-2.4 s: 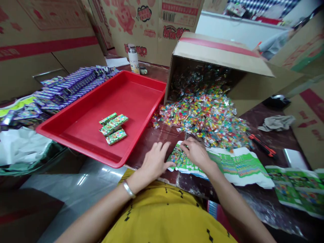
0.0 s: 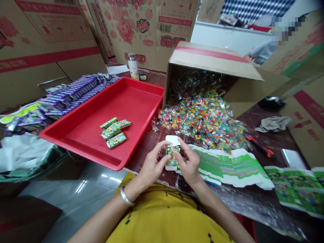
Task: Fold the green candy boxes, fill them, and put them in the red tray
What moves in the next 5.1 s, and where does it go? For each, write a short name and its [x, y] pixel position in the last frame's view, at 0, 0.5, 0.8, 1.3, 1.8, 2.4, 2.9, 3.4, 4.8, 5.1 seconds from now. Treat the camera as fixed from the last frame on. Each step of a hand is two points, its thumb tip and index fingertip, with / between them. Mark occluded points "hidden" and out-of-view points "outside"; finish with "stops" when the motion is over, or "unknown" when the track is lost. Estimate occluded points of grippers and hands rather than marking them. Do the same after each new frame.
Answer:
green candy box: [172, 155] [172, 158] [171, 159] [171, 162] [161, 156] [167, 152] [169, 148] [171, 153] [106, 128] [106, 128]
clear-wrapped candy: hidden hidden hidden hidden [156, 122] [169, 140] hidden hidden hidden hidden
left hand: [171, 156]/[171, 144] [170, 157]/[169, 146] [169, 158]/[167, 146] [168, 159]/[170, 146] [158, 158]/[151, 150] [164, 157]/[164, 152] [170, 155]/[163, 137] [172, 157]/[164, 144] [175, 169]/[179, 162] [172, 170]/[174, 164]
right hand: [175, 152]/[178, 140] [176, 147]/[178, 145] [172, 148]/[175, 147] [174, 149]/[173, 154] [155, 130]/[154, 126] [170, 138]/[173, 139] [175, 144]/[171, 137] [172, 144]/[175, 143] [184, 160]/[189, 145] [177, 148]/[177, 141]

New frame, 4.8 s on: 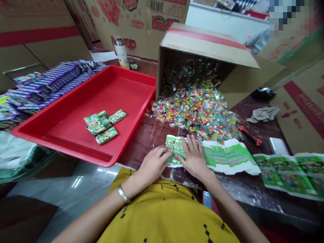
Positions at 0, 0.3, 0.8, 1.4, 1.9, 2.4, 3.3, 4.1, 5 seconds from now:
green candy box: [171, 150] [169, 148] [168, 141] [165, 151] [164, 144] [165, 151] [163, 153] [156, 140] [165, 145]
clear-wrapped candy: hidden hidden hidden hidden hidden hidden hidden [168, 115] [162, 134]
left hand: [169, 162]/[173, 155] [166, 163]/[168, 157] [171, 153]/[165, 136] [168, 152]/[174, 147] [164, 147]/[156, 132] [162, 149]/[163, 138] [161, 150]/[159, 136] [150, 142]/[147, 135] [168, 152]/[168, 142]
right hand: [178, 153]/[183, 137] [171, 141]/[171, 134] [173, 130]/[174, 135] [171, 153]/[172, 150] [169, 142]/[168, 136] [167, 143]/[166, 139] [164, 139]/[168, 142] [170, 114]/[169, 115] [166, 140]/[164, 139]

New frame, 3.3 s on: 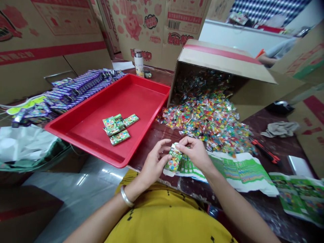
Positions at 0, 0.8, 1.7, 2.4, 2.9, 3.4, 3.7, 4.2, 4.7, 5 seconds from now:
green candy box: [174, 160] [166, 146] [175, 152] [172, 151] [174, 154] [175, 150] [177, 155] [173, 157] [177, 158] [157, 142]
clear-wrapped candy: hidden [180, 123] [175, 140] [185, 135] [179, 144] hidden hidden hidden hidden hidden
left hand: [172, 156]/[171, 143] [161, 148]/[158, 140] [179, 159]/[179, 149] [173, 154]/[174, 148] [176, 159]/[178, 152] [176, 156]/[172, 141] [180, 160]/[178, 148] [176, 163]/[173, 147] [178, 163]/[179, 146] [154, 143]/[156, 133]
right hand: [175, 146]/[179, 149] [182, 122]/[180, 122] [179, 147]/[176, 146] [187, 140]/[183, 135] [182, 146]/[178, 144] [182, 144]/[180, 140] [182, 152]/[182, 148] [176, 152]/[179, 149] [180, 148]/[181, 154] [195, 149]/[191, 141]

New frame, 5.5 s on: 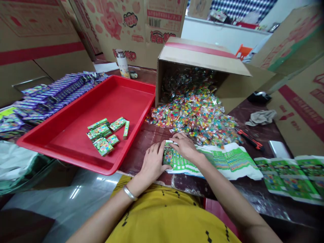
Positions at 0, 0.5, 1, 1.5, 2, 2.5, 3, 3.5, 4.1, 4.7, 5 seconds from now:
green candy box: [169, 155] [168, 147] [160, 150] [164, 152] [162, 161] [163, 162] [163, 164] [162, 146] [165, 148] [163, 150] [163, 154]
clear-wrapped candy: hidden hidden hidden hidden hidden hidden hidden [182, 116] [168, 135] hidden hidden
left hand: [171, 167]/[168, 143] [174, 157]/[170, 140] [165, 152]/[168, 148] [163, 155]/[160, 141] [162, 155]/[156, 147] [163, 158]/[163, 144] [161, 154]/[155, 152] [162, 153]/[160, 149] [163, 152]/[164, 147] [166, 156]/[162, 144] [165, 155]/[157, 144]
right hand: [171, 144]/[169, 142] [174, 143]/[170, 141] [168, 150]/[170, 142] [168, 147]/[168, 140] [164, 148]/[167, 147] [167, 146]/[169, 153] [172, 121]/[169, 118] [185, 111]/[183, 113] [168, 135]/[165, 138] [168, 145]/[167, 143] [169, 143]/[170, 139]

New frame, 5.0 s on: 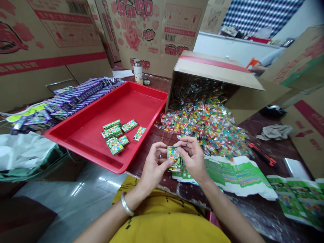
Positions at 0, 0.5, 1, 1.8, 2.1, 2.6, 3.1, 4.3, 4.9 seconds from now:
green candy box: [174, 158] [174, 161] [130, 129] stops
green candy box: [178, 164] [178, 164] [178, 164] [178, 152] [181, 161] [173, 156] [174, 164] [170, 167] [170, 150]
left hand: [175, 160]/[167, 148] [174, 164]/[171, 146] [145, 138]/[142, 120] [181, 163]/[180, 146] [181, 174]/[185, 159] [173, 158]/[173, 153] [172, 163]/[174, 153] [169, 160]/[167, 158] [169, 159]/[168, 154]
right hand: [179, 148]/[179, 144] [176, 148]/[179, 154] [184, 149]/[183, 147] [185, 150]/[180, 147] [179, 168]/[183, 164] [177, 158]/[177, 156] [177, 155]/[176, 155] [184, 143]/[183, 144] [184, 135]/[189, 137]

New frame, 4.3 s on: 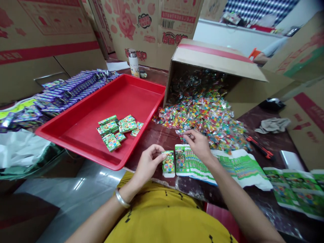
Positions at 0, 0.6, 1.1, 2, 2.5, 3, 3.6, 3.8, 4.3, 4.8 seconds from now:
green candy box: [169, 163] [168, 146] [170, 148] [164, 155] [160, 159] [155, 163] [118, 127] [107, 117] stops
green candy box: [180, 161] [180, 161] [180, 161] [180, 161] [180, 161] [180, 161] [180, 161] [180, 161] [179, 149] [174, 159]
clear-wrapped candy: [181, 133] [181, 135] [175, 137] hidden hidden hidden hidden hidden hidden hidden
left hand: [168, 157]/[165, 154] [167, 156]/[167, 150] [172, 158]/[171, 148] [173, 161]/[164, 146] unknown
right hand: [182, 139]/[182, 140] [183, 130]/[187, 132] [174, 135]/[178, 139] [170, 150]/[169, 147] unknown

